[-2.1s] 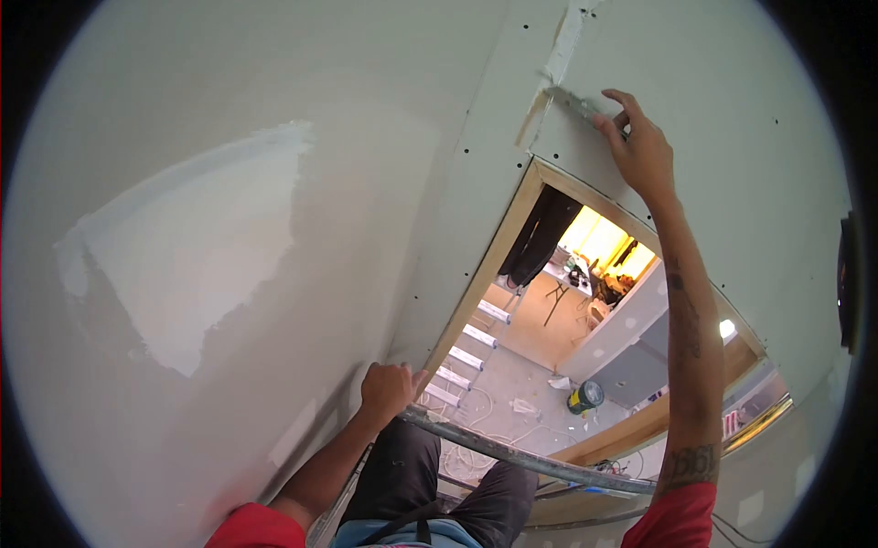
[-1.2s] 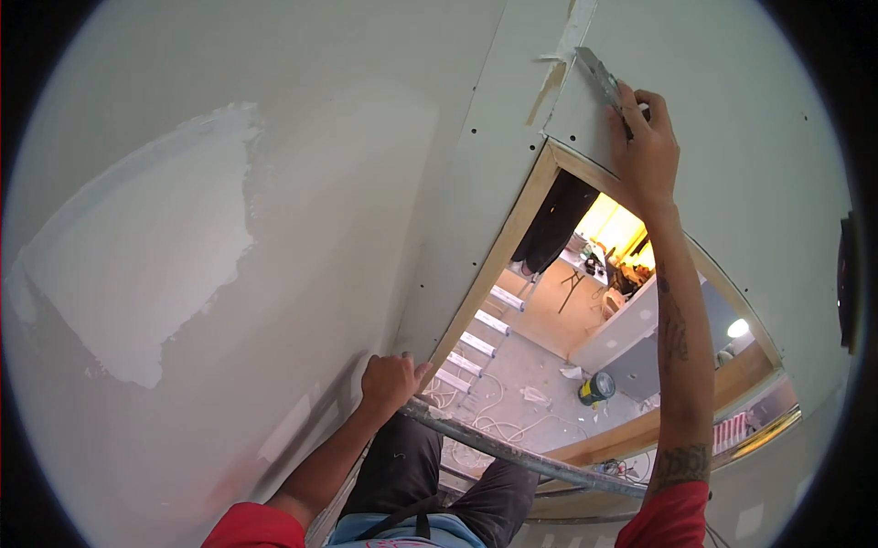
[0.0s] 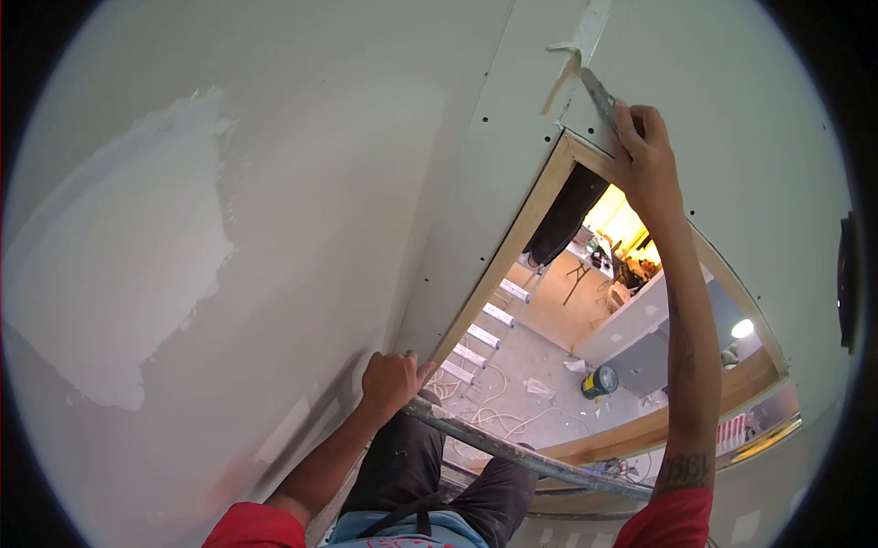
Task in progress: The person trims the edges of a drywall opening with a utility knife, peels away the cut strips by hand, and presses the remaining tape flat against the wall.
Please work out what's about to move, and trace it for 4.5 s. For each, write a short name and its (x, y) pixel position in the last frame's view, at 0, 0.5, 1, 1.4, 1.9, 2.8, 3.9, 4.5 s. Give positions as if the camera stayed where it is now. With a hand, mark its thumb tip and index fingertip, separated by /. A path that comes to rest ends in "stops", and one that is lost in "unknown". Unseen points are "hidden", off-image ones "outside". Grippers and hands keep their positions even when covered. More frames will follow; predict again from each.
utility knife: (604, 101) (600, 114) (607, 74) (588, 116) (610, 83) (613, 90) (620, 172) (502, 361)
long strip of drywall paper: (561, 77) (561, 77) (561, 77) (561, 77) (561, 77) (561, 77) (561, 77) (588, 97)
left hand: (433, 366)/(406, 369) (434, 366)/(406, 367) (433, 367)/(405, 368) (433, 367)/(405, 368) (434, 367)/(405, 368) (437, 369)/(406, 367) (446, 322)/(422, 316) (570, 91)/(573, 73)
right hand: (619, 133)/(616, 100) (618, 148)/(609, 112) (619, 96)/(617, 68) (607, 130)/(604, 105) (621, 107)/(620, 82) (625, 116)/(622, 93) (625, 205)/(636, 194) (499, 371)/(508, 365)

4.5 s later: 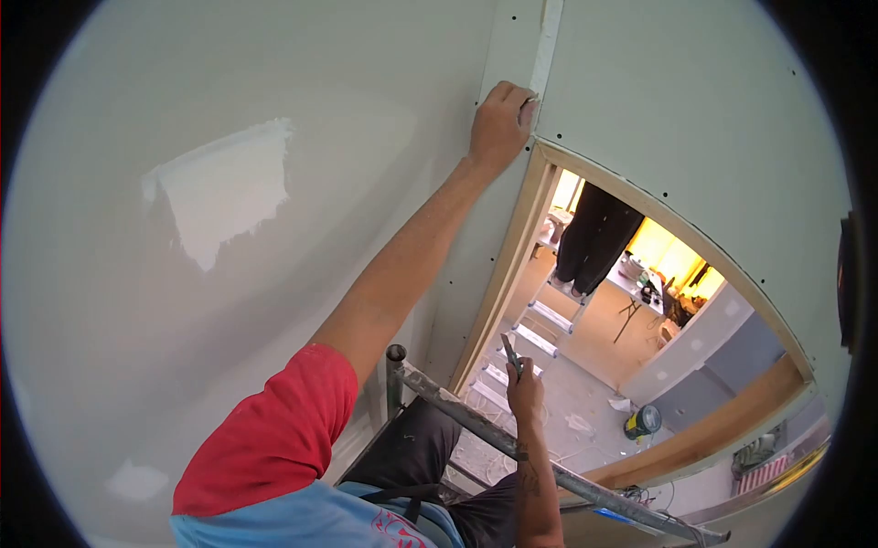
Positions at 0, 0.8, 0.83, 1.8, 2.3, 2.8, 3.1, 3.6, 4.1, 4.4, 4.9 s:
utility knife: (513, 359) (527, 357) (528, 356) (507, 363) (514, 368) (520, 361) (528, 352) (580, 166) (555, 90) (557, 101) (558, 103)
long strip of drywall paper: (528, 105) (450, 245) (448, 251) hidden hidden hidden hidden hidden hidden hidden hidden
left hand: (533, 106)/(532, 91) (438, 246)/(435, 233) (444, 262)/(438, 248) (578, 43)/(545, 1) (593, 13)/outside (554, 43)/(544, 20) (505, 175)/(501, 159) (447, 356)/(435, 349) (451, 342)/(440, 338) (451, 340)/(438, 340) (449, 351)/(438, 346)
right hand: (509, 367)/(519, 363) (517, 362)/(526, 357) (519, 362)/(528, 355) (505, 374)/(511, 359) (509, 377)/(518, 362) (517, 361)/(524, 351) (526, 359)/(533, 350) (587, 181)/(594, 187) (571, 106)/(553, 76) (575, 113)/(555, 86) (580, 118)/(556, 94)

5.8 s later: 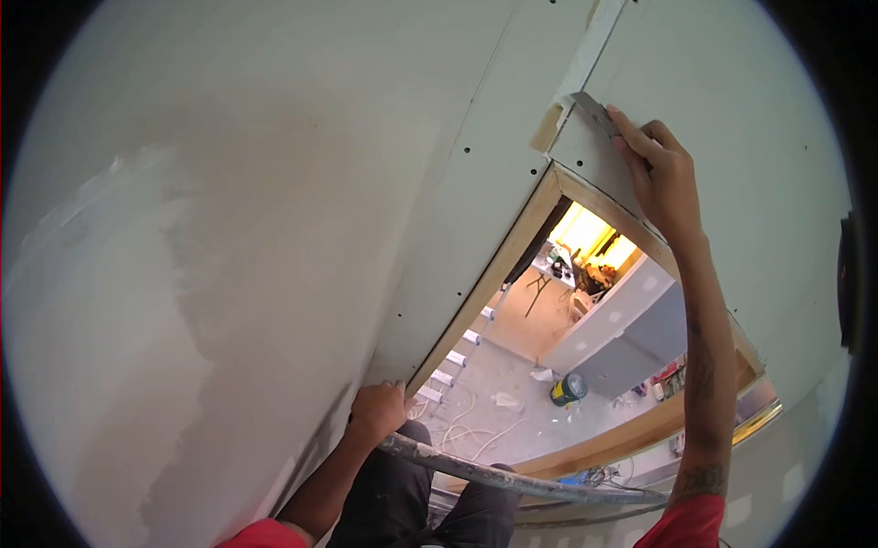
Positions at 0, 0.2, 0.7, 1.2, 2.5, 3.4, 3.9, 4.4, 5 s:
utility knife: (604, 121) (595, 126) (584, 128) (578, 163) (583, 141) hidden hidden hidden (585, 128)
right hand: (622, 145)/(610, 109) (613, 145)/(601, 113) (608, 157)/(589, 122) (606, 183)/(585, 149) (600, 165)/(588, 130) (576, 186)/(580, 151) unknown

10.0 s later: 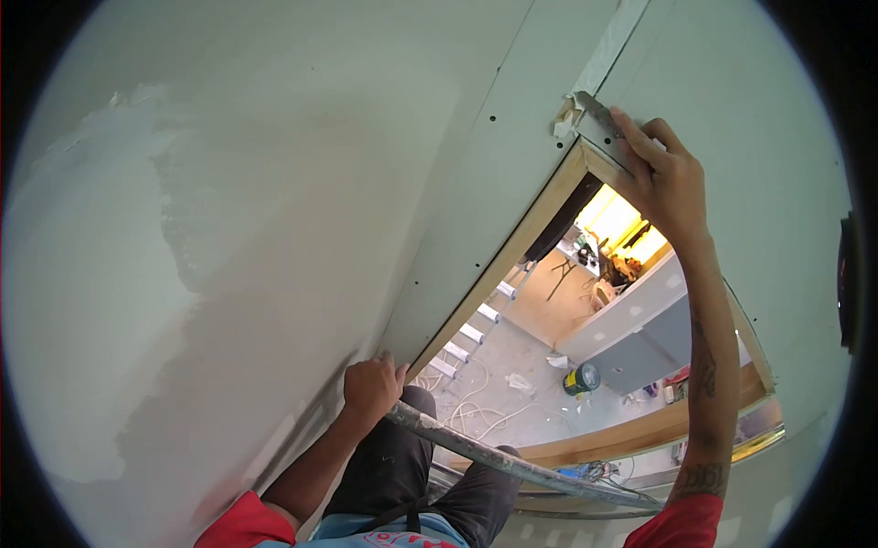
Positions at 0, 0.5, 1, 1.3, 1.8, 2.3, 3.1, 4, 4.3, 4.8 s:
utility knife: (605, 119) (602, 122) (601, 127) (645, 106) (636, 105) (631, 107) (633, 110) (633, 110) (632, 127) (608, 129)
left hand: (406, 367)/(384, 366) (405, 370)/(385, 365) (404, 368)/(385, 364) (495, 232)/(480, 201) (546, 111)/(553, 106) (563, 114)/(566, 108) (574, 115)/(578, 107) (578, 122)/(577, 110) (533, 171)/(524, 168) (407, 366)/(385, 364)
right hand: (628, 148)/(616, 110) (627, 162)/(610, 114) (631, 165)/(612, 117) (660, 137)/(653, 100) (661, 135)/(652, 97) (653, 129)/(646, 100) (651, 130)/(645, 101) (650, 129)/(642, 100) (650, 141)/(640, 110) (629, 145)/(619, 117)

